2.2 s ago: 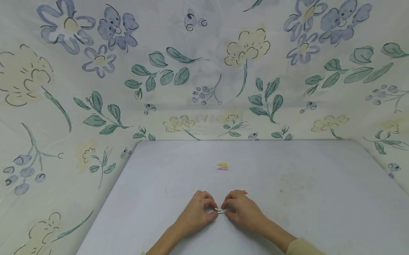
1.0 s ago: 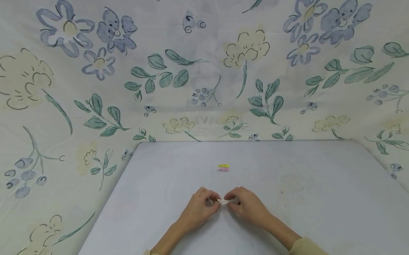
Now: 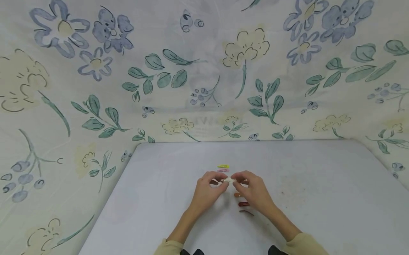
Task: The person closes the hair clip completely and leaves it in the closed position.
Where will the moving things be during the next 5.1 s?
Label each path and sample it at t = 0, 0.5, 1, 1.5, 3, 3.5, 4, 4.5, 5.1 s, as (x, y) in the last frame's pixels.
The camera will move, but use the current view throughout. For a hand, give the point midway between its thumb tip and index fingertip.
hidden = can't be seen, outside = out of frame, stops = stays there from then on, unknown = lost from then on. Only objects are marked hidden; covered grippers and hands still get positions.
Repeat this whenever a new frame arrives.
white snap hair clip: (229, 180) (231, 175) (232, 173) (233, 171) (234, 173) (234, 173) (234, 173) (234, 174) (234, 176)
right hand: (222, 180) (224, 176) (225, 173) (225, 172) (227, 172) (226, 172) (226, 173) stops

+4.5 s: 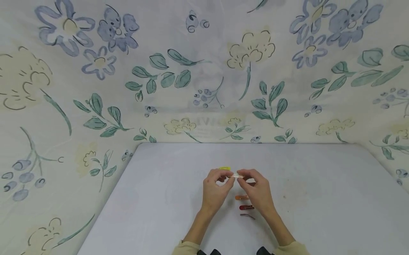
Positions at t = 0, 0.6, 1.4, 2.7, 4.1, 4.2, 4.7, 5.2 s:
white snap hair clip: (236, 176) (236, 179) (239, 164) (240, 167) stops
left hand: (223, 175) (224, 177) (225, 163) (226, 166) (225, 167) (224, 166) (222, 166) (222, 169)
right hand: (227, 175) (227, 178) (232, 164) (233, 166) (234, 167) (234, 167) (236, 166) (238, 170)

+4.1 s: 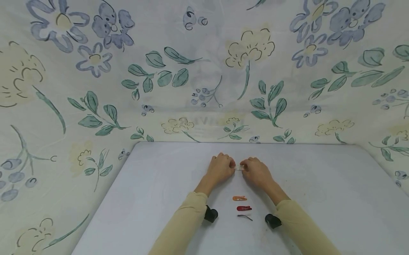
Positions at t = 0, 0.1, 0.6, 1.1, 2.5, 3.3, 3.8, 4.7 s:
left hand: (223, 167) (222, 166) (220, 166) (220, 169) (226, 194) (226, 198) (225, 197) (226, 193)
right hand: (232, 167) (232, 167) (234, 166) (236, 171) (233, 195) (232, 200) (233, 201) (231, 194)

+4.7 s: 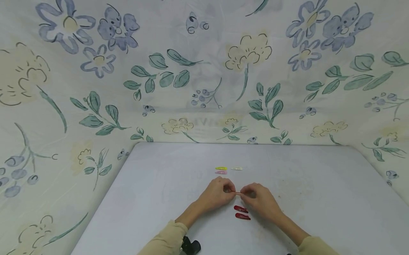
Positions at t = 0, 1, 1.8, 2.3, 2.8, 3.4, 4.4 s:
orange snap hair clip: (238, 193) (236, 177) (235, 167) stops
left hand: (225, 192) (222, 176) (222, 166) (222, 166) (222, 169) stops
right hand: (230, 193) (229, 177) (229, 166) (228, 166) (228, 168) stops

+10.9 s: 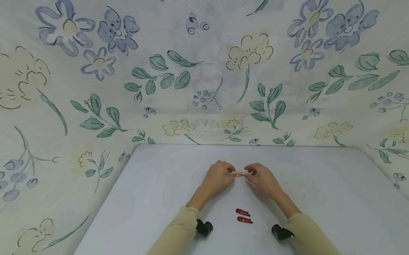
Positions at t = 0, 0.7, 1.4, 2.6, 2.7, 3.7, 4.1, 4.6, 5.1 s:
dark red snap hair clip: (243, 212) (243, 212) (243, 212) (243, 214) (243, 214) (243, 212) (243, 206) (239, 191) (235, 176)
left hand: (224, 172) (222, 176) (226, 196) (227, 211) (227, 211) (227, 210) (226, 204) (221, 189) (220, 174)
right hand: (234, 172) (236, 177) (236, 198) (235, 212) (235, 213) (235, 209) (235, 205) (230, 192) (227, 178)

